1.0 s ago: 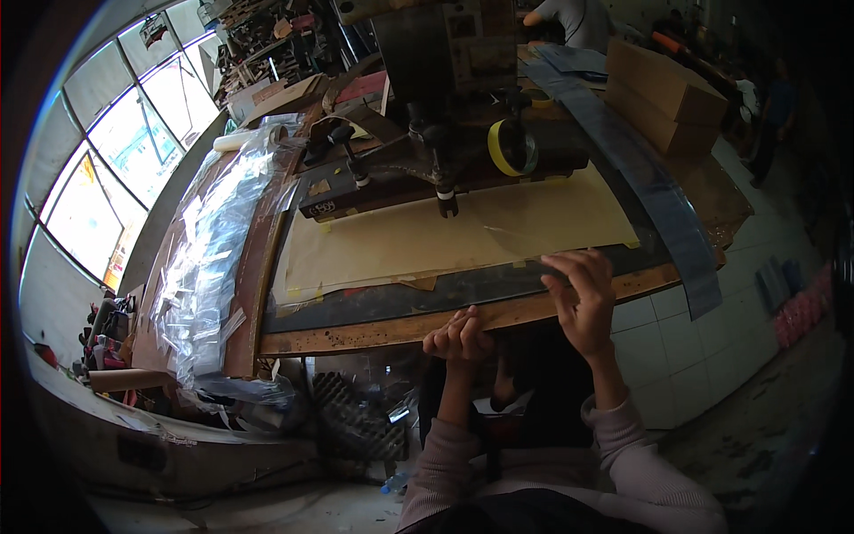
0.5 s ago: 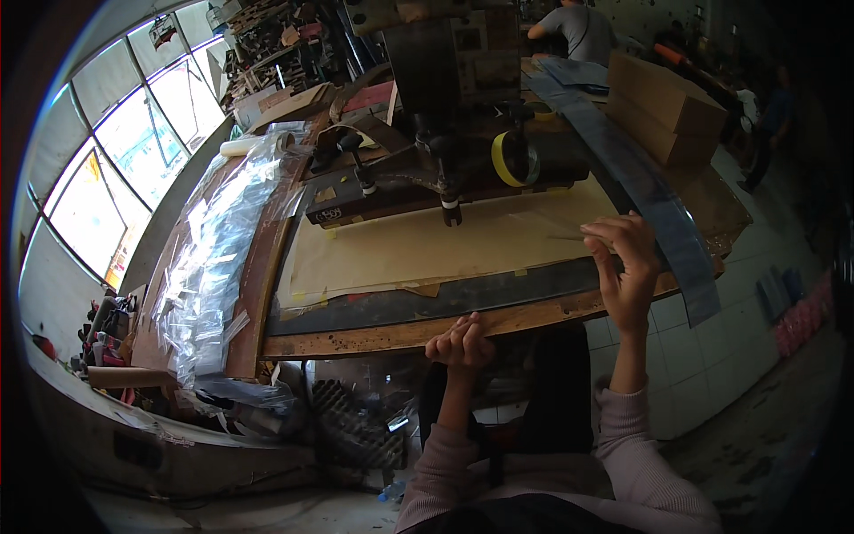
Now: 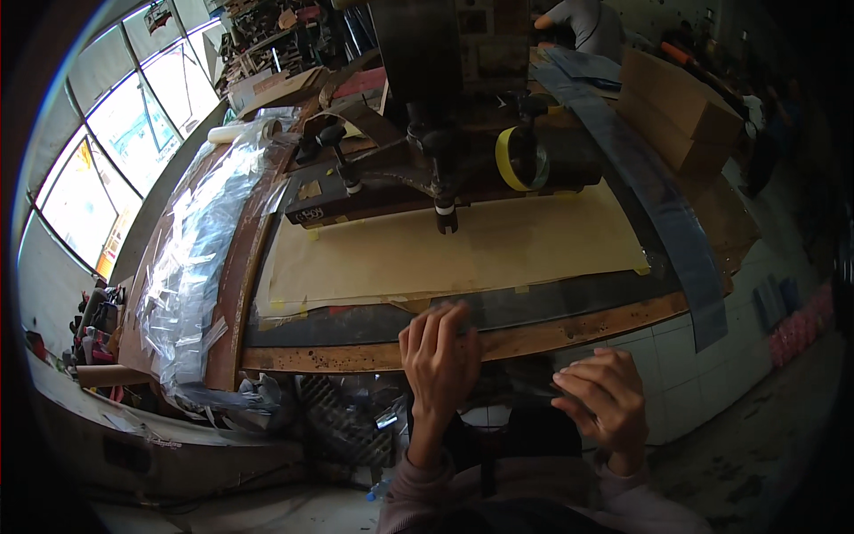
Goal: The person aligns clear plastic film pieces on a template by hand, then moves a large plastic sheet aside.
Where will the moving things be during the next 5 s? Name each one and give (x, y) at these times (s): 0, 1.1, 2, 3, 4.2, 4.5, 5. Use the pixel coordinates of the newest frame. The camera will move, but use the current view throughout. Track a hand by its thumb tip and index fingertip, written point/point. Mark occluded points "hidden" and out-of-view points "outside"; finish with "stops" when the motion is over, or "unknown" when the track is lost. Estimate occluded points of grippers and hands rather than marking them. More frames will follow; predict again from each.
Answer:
small clear plastic film piece: (523, 379) (486, 268) (497, 280) (499, 291) (518, 312) stops
left hand: (468, 328)/(466, 310) (475, 293)/(457, 242) (481, 295)/(482, 252) (479, 289)/(484, 276) (507, 350)/(488, 320) (510, 351)/(486, 323) (504, 355)/(481, 326)
right hand: (548, 405)/(559, 380) (515, 276)/(501, 249) (510, 286)/(500, 247) (518, 278)/(514, 265) (552, 298)/(545, 283) (552, 306)/(546, 288) (555, 317)/(554, 301)

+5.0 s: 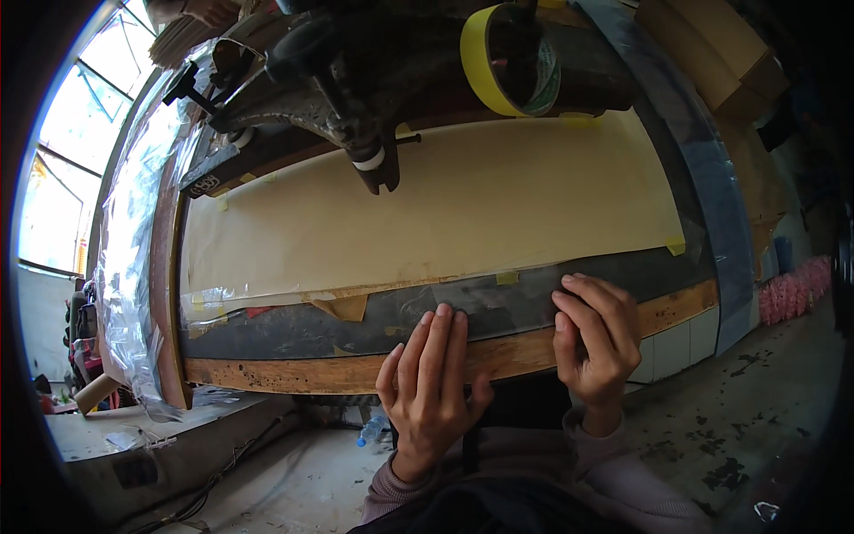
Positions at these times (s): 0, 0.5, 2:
small clear plastic film piece: (504, 304) (490, 299) (506, 200)
left hand: (484, 365)/(453, 317) (469, 350)/(458, 305) (475, 256)/(479, 191)
right hand: (560, 311)/(560, 291) (535, 314)/(527, 280) (533, 222)/(527, 175)

